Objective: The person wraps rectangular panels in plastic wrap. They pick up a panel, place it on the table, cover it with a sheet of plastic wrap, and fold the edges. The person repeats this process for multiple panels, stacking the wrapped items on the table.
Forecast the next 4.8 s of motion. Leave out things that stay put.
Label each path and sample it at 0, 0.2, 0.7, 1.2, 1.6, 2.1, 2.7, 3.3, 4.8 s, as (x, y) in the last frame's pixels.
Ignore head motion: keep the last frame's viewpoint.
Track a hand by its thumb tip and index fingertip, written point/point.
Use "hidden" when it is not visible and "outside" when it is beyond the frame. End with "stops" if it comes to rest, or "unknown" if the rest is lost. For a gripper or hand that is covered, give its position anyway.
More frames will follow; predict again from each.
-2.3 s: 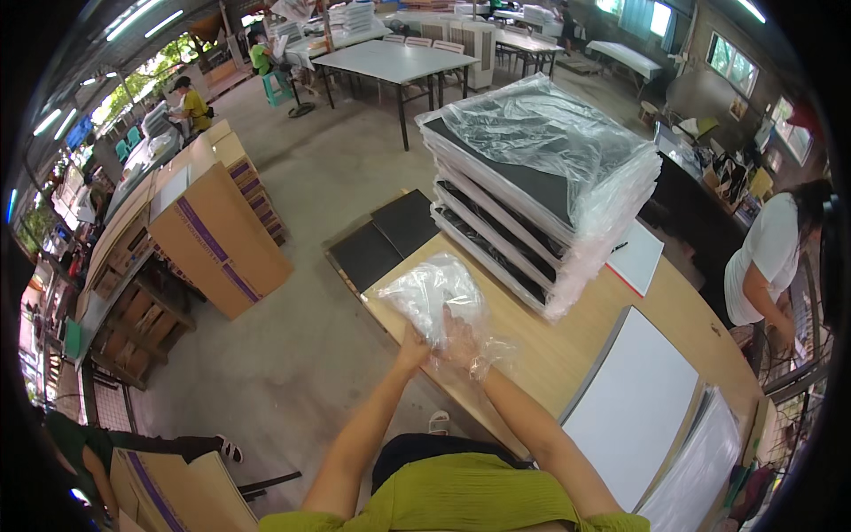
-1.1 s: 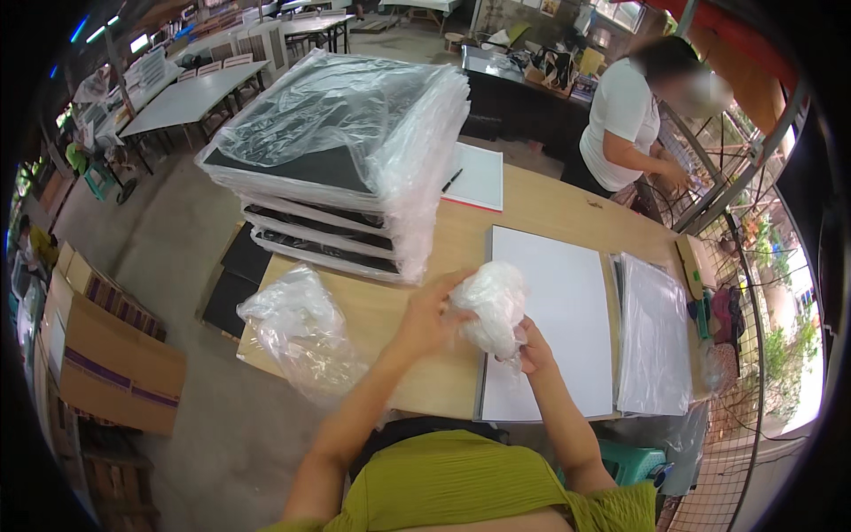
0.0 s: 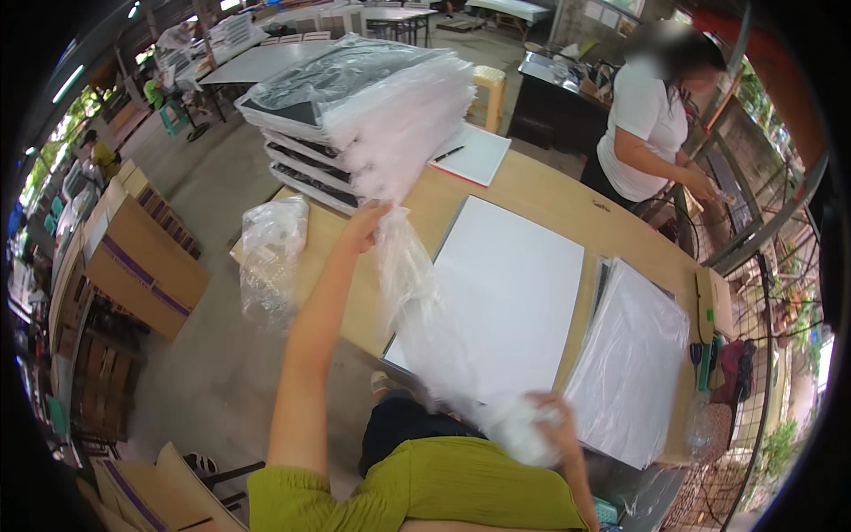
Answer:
bunch of translucent plastic bags: (523, 431) (495, 426) (458, 262) (492, 218) (360, 245) (374, 222) stops
translucent plastic bag: (420, 306) (386, 309) (372, 320) (347, 302) (284, 346) (275, 330) (342, 305) (379, 293) (505, 370)
left hand: (390, 202)/(396, 203) (399, 194)/(406, 201) (452, 225)/(458, 221) (356, 268)/(356, 262) (341, 337)/(339, 337) (276, 301)/(267, 283) (372, 254)/(374, 249) (399, 230)/(391, 240) (412, 294)/(436, 288)
right hand: (534, 423)/(535, 405) (516, 417)/(523, 409) (471, 251)/(483, 254) (506, 207)/(514, 198) (350, 284)/(351, 260) (378, 248)/(374, 236) (378, 263)/(377, 255) (438, 239)/(434, 243) (582, 405)/(567, 395)

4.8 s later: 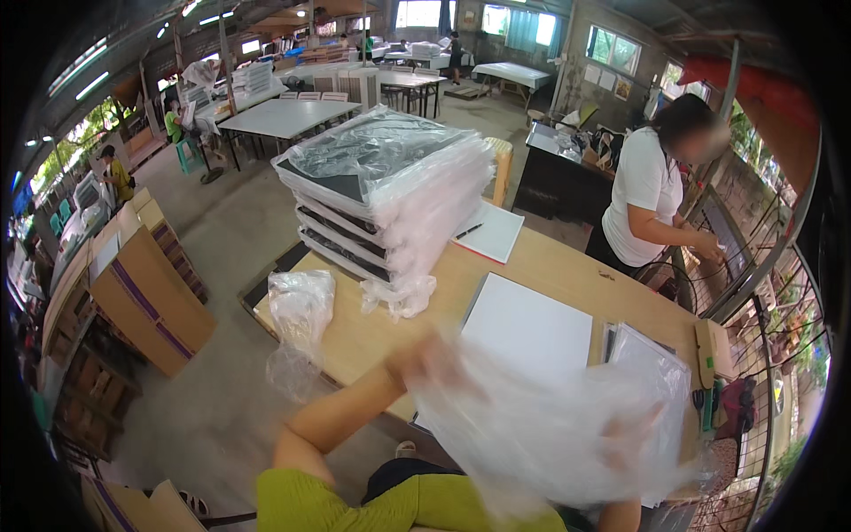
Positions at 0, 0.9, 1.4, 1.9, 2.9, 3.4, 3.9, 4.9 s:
clear plastic packet of bags: (299, 314) (299, 314) (299, 314) (299, 314) (299, 314) (299, 314) (299, 314) (316, 283)
translucent plastic bag: (539, 426) (496, 436) (491, 463) (560, 352) (502, 374) (613, 404) (626, 420) (637, 414)
black and white rectangular panel: (521, 348) (521, 348) (517, 381) (559, 338) (501, 380) (613, 404) (626, 422) (637, 414)
left hand: (463, 364)/(479, 359) (435, 393)/(432, 381) (426, 427)/(433, 398) (467, 315)/(466, 252) (381, 408)/(394, 382) (520, 462)/(545, 448) (497, 384)/(499, 373) (373, 296)/(343, 278)
right hand: (602, 451)/(589, 444) (586, 455)/(584, 455) (569, 482)/(569, 470) (688, 394)/(709, 383) (557, 468)/(561, 447) (650, 500)/(651, 486) (658, 485)/(663, 476) (452, 294)/(452, 286)

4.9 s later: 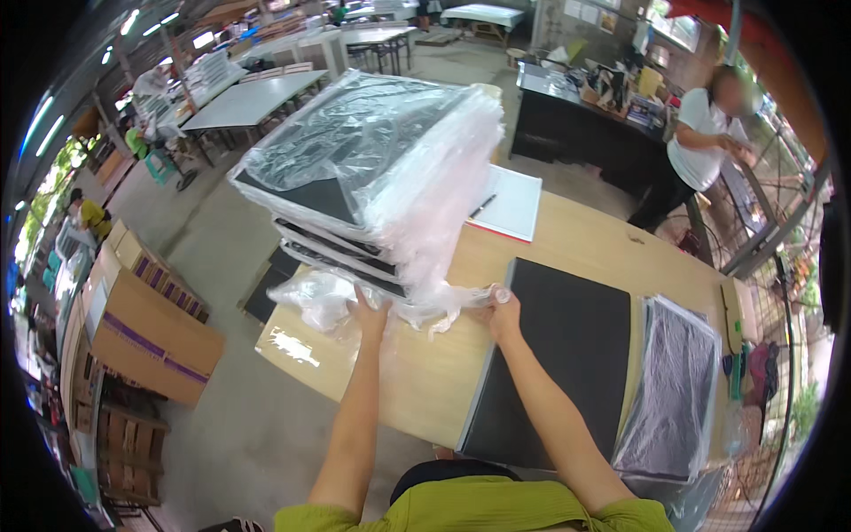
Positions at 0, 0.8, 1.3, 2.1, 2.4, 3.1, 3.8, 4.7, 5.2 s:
clear plastic packet of bags: (323, 299) (339, 321) stops
bunch of translucent plastic bags: (432, 305) (450, 305) (458, 311) stops
translucent plastic bag: hidden (531, 306) (596, 430) (622, 450) (617, 436) (580, 409) (539, 447) (386, 508) (357, 523)
left hand: (392, 304)/(353, 286) (454, 329)/(422, 297) (575, 372)/(551, 310) (679, 389)/(679, 375) (667, 387)/(669, 365) (609, 369)/(603, 347) (500, 395)/(490, 383) (384, 474)/(379, 465) (274, 478)/(255, 470)
right hand: (486, 294)/(484, 284) (592, 299)/(586, 293) (648, 374)/(659, 357) (680, 399)/(682, 390) (677, 389)/(677, 383) (670, 343)/(667, 347) (589, 365)/(603, 321) (422, 478)/(412, 476) (411, 464)/(401, 449)

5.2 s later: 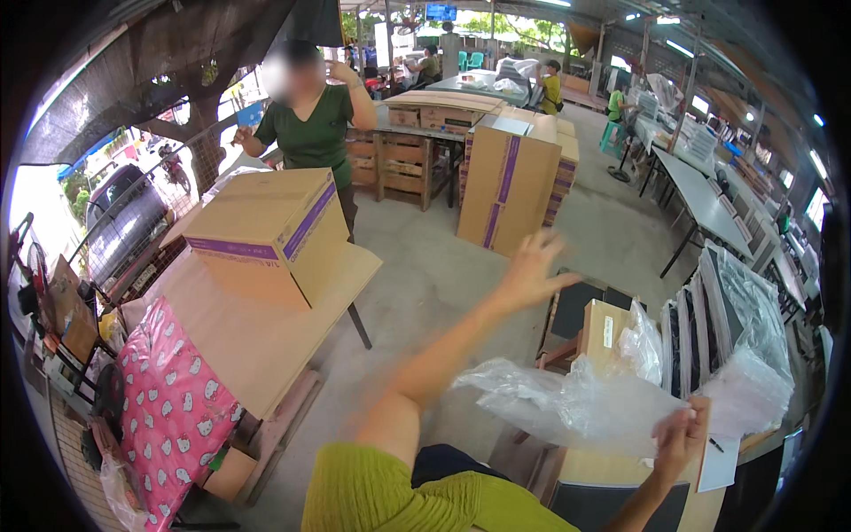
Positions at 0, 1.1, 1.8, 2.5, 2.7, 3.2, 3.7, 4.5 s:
translucent plastic bag: (578, 403) hidden hidden hidden outside outside hidden hidden
black and white rectangular panel: (612, 508) (612, 508) (612, 508) (612, 508) (612, 508) outside outside outside
left hand: (553, 330)/(553, 313) (694, 492)/(691, 507) (680, 518)/outside (678, 465)/(675, 477) (598, 483)/(596, 481) (557, 485)/(574, 475) (675, 469)/(690, 464) unknown

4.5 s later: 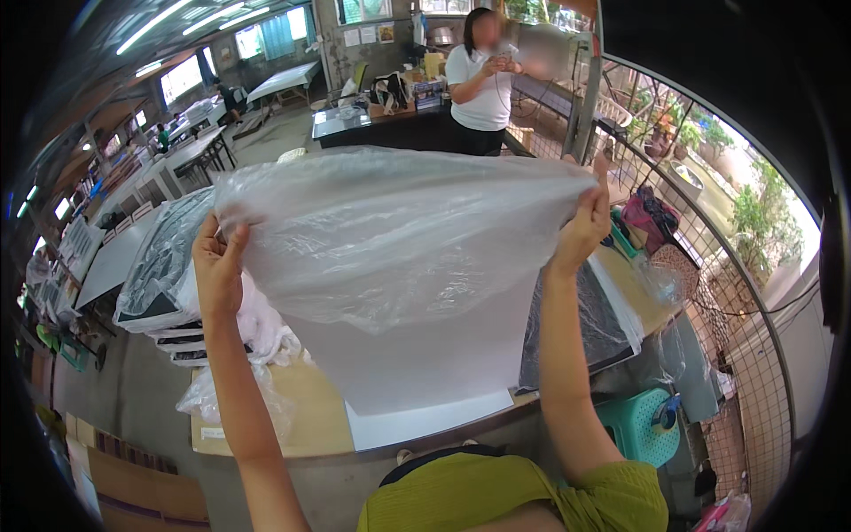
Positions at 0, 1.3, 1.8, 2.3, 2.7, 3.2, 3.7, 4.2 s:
bunch of translucent plastic bags: (279, 346) (279, 346) (279, 346) (279, 346) (281, 344) (289, 316) (368, 340) (408, 374)
translucent plastic bag: (406, 237) (394, 343) (422, 337) (536, 300) (490, 306) stops
black and white rectangular panel: (415, 313) (402, 353) (427, 345) (539, 301) (487, 309) stops
left hand: (250, 232)/(238, 209) (346, 426)/(340, 397) (396, 463)/(396, 441) (516, 390)/(514, 371) (308, 362)/(297, 351) (293, 297)/(293, 297) (324, 309)/(323, 311) (363, 324)/(364, 314)
right hand: (585, 186)/(588, 166) (514, 381)/(499, 355) (559, 392)/(546, 381) (645, 337)/(641, 322) (479, 337)/(470, 329) (316, 329)/(318, 312) (451, 307)/(450, 305) (495, 326)/(498, 335)

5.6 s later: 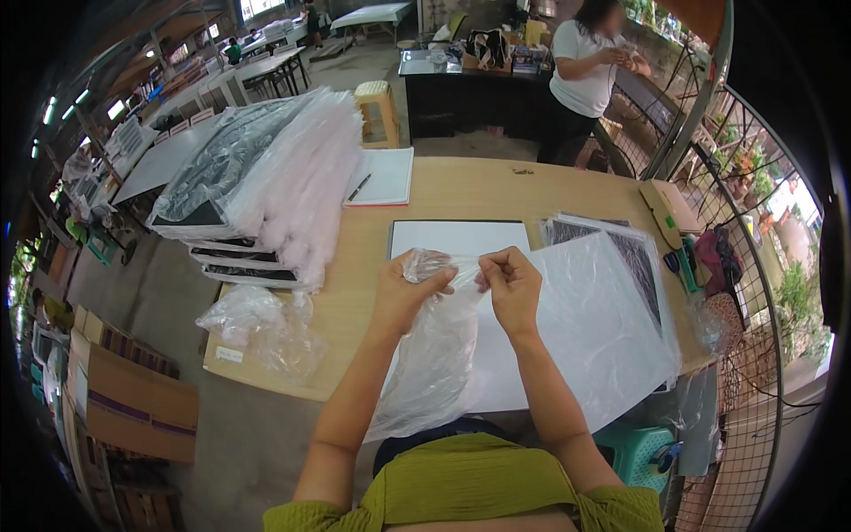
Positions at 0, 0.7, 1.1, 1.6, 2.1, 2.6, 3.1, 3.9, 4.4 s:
bunch of translucent plastic bags: (432, 343) (371, 362) (414, 353) (445, 298) (424, 307) (467, 367) (465, 365) (474, 370) (464, 366)
translucent plastic bag: (598, 326) (603, 318) (617, 306) stops
black and white rectangular panel: (598, 330) (603, 321) (617, 309) stops
left hand: (452, 273)/(444, 260) (454, 274)/(458, 275) (446, 236)/(458, 236) (336, 351)/(302, 327) (340, 273)/(331, 263) (434, 310)/(428, 289) (423, 330)/(431, 287) (483, 287)/(462, 279) (473, 289)/(467, 271)
right hand: (486, 260)/(484, 264) (578, 341)/(587, 323) (559, 301)/(575, 283) (495, 271)/(480, 261) (504, 308)/(516, 297) (560, 324)/(559, 315) (506, 302)/(511, 288) (515, 288)/(515, 285) (518, 280)/(520, 271)

